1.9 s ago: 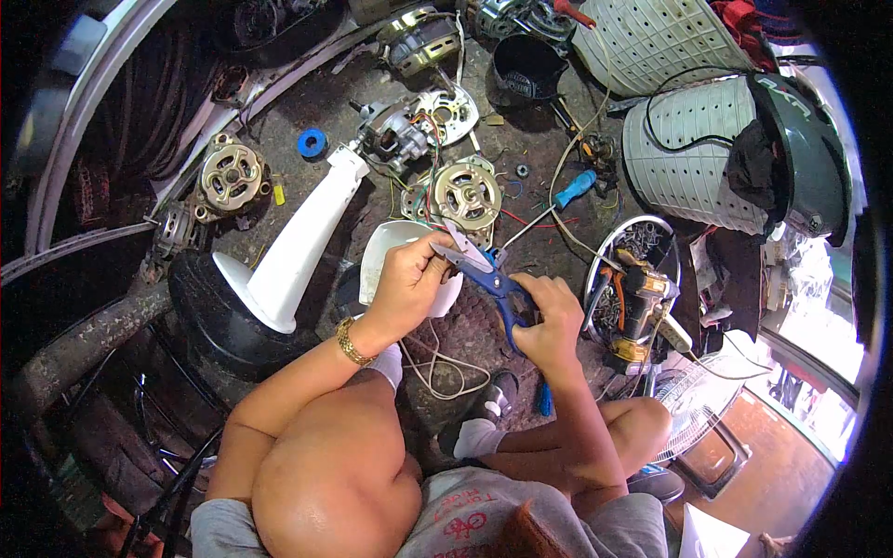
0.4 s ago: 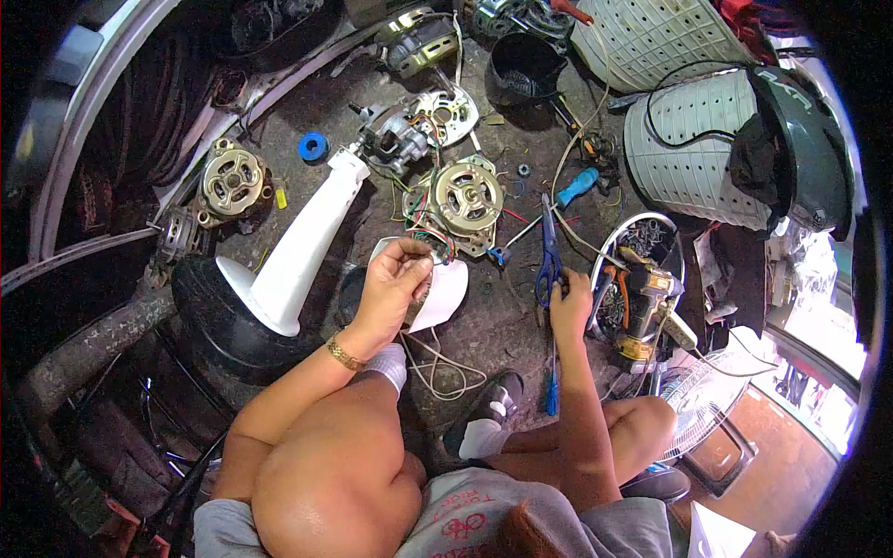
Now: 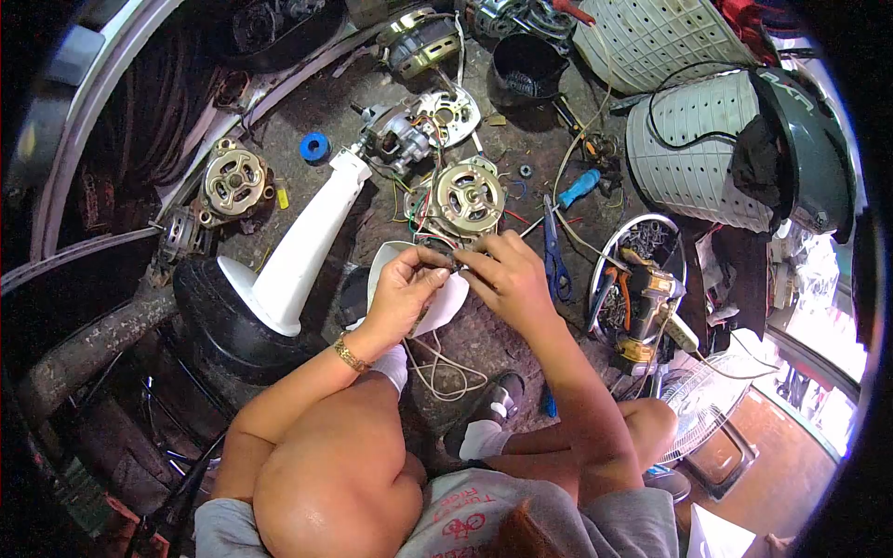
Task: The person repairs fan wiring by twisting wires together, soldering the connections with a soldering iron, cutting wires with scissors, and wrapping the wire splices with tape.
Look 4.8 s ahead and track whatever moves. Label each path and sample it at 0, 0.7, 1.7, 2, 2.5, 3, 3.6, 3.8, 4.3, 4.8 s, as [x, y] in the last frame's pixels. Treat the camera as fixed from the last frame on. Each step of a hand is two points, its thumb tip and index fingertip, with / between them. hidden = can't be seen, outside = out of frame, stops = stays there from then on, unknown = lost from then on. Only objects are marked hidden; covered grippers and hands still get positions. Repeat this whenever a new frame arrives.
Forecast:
white plastic fan motor cover: [435, 297] [418, 290] [456, 292] stops
bunch of thin colored fan wires: [451, 257] [460, 257] [451, 231] [463, 241] [498, 267] [500, 283] [496, 265] stops
left hand: [446, 271]/[445, 266] [439, 246]/[448, 247] [454, 265]/[455, 255] [449, 262]/[454, 252] [493, 281]/[501, 273] [498, 302]/[504, 293] [494, 277]/[499, 270] [495, 275]/[500, 271] [499, 270]/[502, 268] [502, 273]/[505, 262]
right hand: [470, 275]/[465, 256] [481, 267]/[483, 260] [448, 183]/[430, 171] [479, 223]/[461, 204] [505, 287]/[493, 258] [512, 299]/[507, 291] [515, 279]/[513, 270] stops

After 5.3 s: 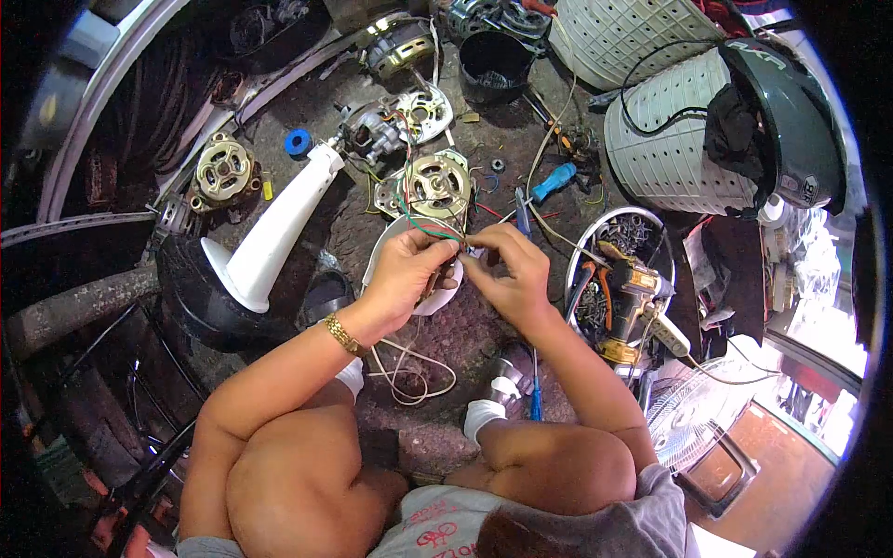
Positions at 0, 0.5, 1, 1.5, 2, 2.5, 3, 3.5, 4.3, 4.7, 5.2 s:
bunch of thin colored fan wires: [444, 234] [444, 238] [448, 235] [450, 237] [449, 237] [447, 240] [460, 240] [459, 238] [455, 228] [457, 236] [463, 267]
left hand: [454, 241]/[458, 239] [457, 248]/[460, 253] [455, 246]/[457, 247] [459, 252]/[464, 250] [457, 249]/[463, 248] [460, 269]/[436, 230] [450, 262]/[457, 249] [452, 264]/[456, 254] [450, 242]/[451, 230] [441, 254]/[446, 244] [448, 300]/[451, 288]
right hand: [468, 256]/[472, 240] [477, 259]/[469, 242] [468, 254]/[470, 246] [467, 253]/[472, 249] [470, 264]/[473, 245] [470, 264]/[478, 252] [471, 264]/[480, 253] [477, 279]/[477, 262] [475, 251]/[473, 230] [466, 240]/[467, 261] [477, 307]/[478, 300]

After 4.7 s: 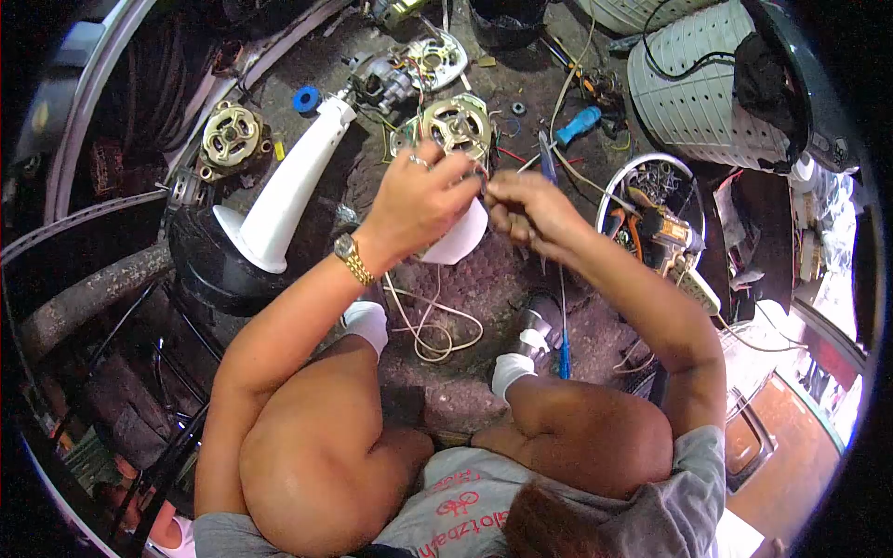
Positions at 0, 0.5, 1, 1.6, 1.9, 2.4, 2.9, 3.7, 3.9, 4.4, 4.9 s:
white plastic fan motor cover: [452, 234] [452, 234] [451, 237] [409, 212] [410, 230] [443, 239] stops
bunch of thin colored fan wires: [479, 177] [485, 212] [446, 190] [372, 148] [404, 170] stops
left hand: [462, 197]/[467, 186] [472, 246]/[475, 234] [438, 216]/[438, 212] [361, 169]/[371, 172] [374, 226]/[369, 184] [224, 411]/[237, 414] [310, 476]/[317, 470] [318, 522]/[318, 518] [294, 534]/[293, 531] [264, 532]/[263, 533] outside
right hand: [488, 181]/[491, 204] [503, 254]/[504, 245] [517, 235]/[515, 236] [506, 264]/[508, 256] [535, 293]/[537, 280] outside unknown

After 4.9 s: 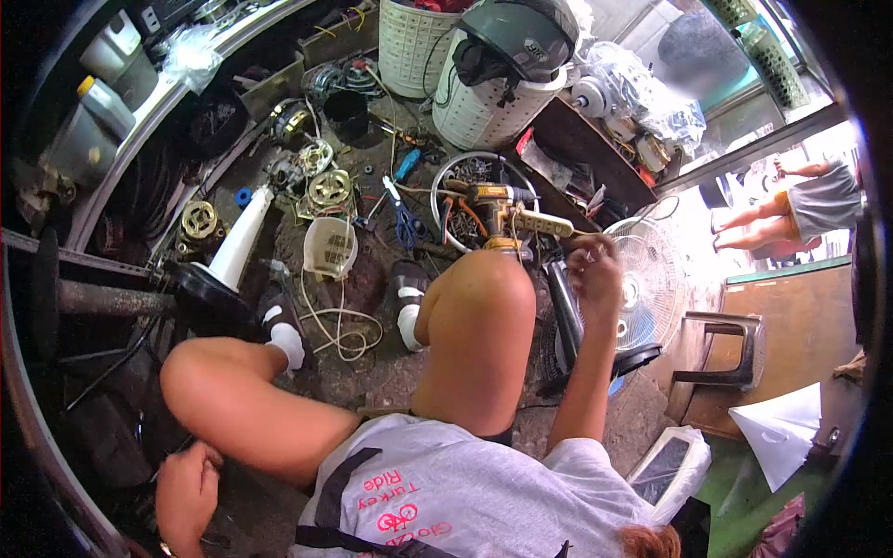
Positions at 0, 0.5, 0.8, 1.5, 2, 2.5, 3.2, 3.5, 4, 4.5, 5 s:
yellow and black cordless drill: [495, 208] [495, 208] [489, 195] [525, 203] [488, 192] [491, 205] stops
roll of white tape: hidden hidden hidden hidden hidden hidden [597, 205] [481, 173] [353, 177] [360, 177] [355, 171]
left hand: [211, 470]/[214, 468] [304, 197]/[312, 193] [350, 195]/[356, 191] [347, 187]/[353, 181] [359, 201]/[365, 196] [363, 218]/[369, 213] [341, 197]/[345, 193] [360, 187]/[359, 181] [340, 177]/[343, 174] [354, 182]/[346, 171] [362, 182]/[358, 174]
right hand: [591, 248]/[590, 232] [508, 220]/[514, 218] [487, 205]/[500, 194] [514, 209]/[531, 182] [478, 217]/[494, 190] [576, 176]/[584, 176] [596, 207]/[606, 203] [484, 178]/[489, 168] [378, 172]/[376, 166] [369, 176]/[367, 170] [391, 181]/[396, 192]

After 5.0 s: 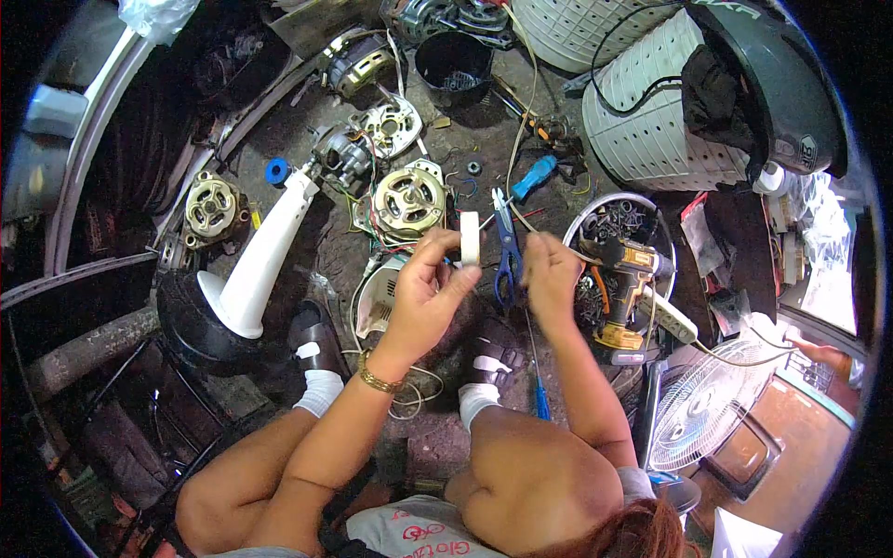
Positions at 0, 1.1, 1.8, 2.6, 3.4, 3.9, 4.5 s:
bunch of thin colored fan wires: [386, 240] [386, 240] [386, 240] [386, 240] [386, 240] [435, 256] [429, 252]
roll of white tape: [469, 239] [473, 308] [474, 311] [477, 293] [498, 252] [465, 207] [479, 225]
left hand: [480, 273]/[474, 244] [472, 269]/[458, 294] [474, 271]/[456, 294] [452, 251]/[460, 267] [430, 263]/[422, 237] [440, 272]/[432, 257] [435, 267]/[434, 263]
right hand: [520, 241]/[522, 260] [483, 317]/[481, 298] [490, 302]/[496, 288] [486, 303]/[503, 265] [493, 275]/[504, 254] [451, 256]/[450, 243] [451, 257]/[456, 245]

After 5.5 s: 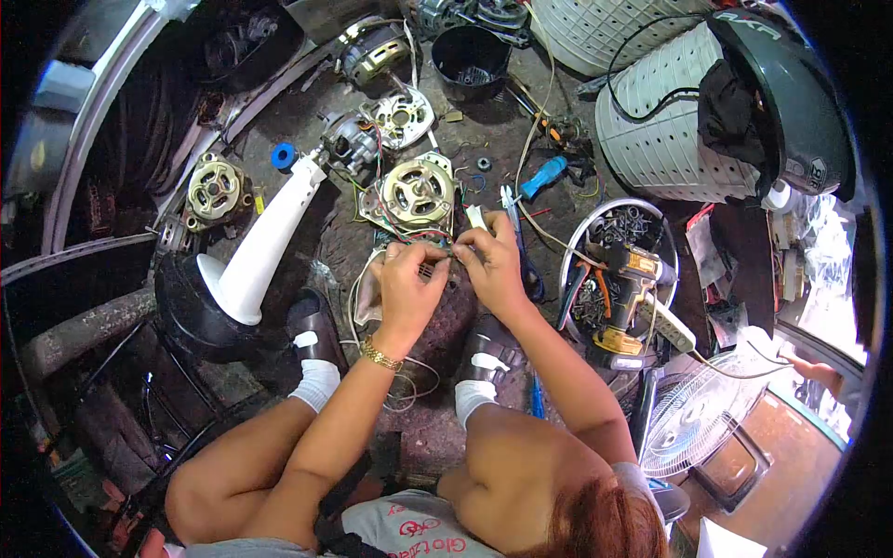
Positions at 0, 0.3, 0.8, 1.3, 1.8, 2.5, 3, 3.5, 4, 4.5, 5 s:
roll of white tape: [476, 219] [471, 261] [461, 260] [461, 256] [468, 250] [460, 271] [476, 235] [455, 268] [525, 234] [454, 218] [473, 270]
left hand: [446, 263]/[440, 257] [444, 259]/[437, 258] [443, 267]/[447, 259] [446, 265]/[447, 258] [450, 266]/[449, 258] [440, 260]/[442, 251] [453, 269]/[457, 261] [447, 256]/[437, 252] [449, 264]/[451, 253] [461, 273]/[459, 267] [445, 255]/[442, 248]
right hand: [458, 250]/[463, 242] [476, 262]/[487, 253] [466, 263]/[480, 256] [461, 262]/[468, 244] [471, 265]/[475, 231] [466, 293]/[474, 246] [468, 258]/[463, 246] [466, 292]/[475, 232] [470, 256]/[468, 244] [467, 238]/[468, 188] [477, 285]/[476, 238]

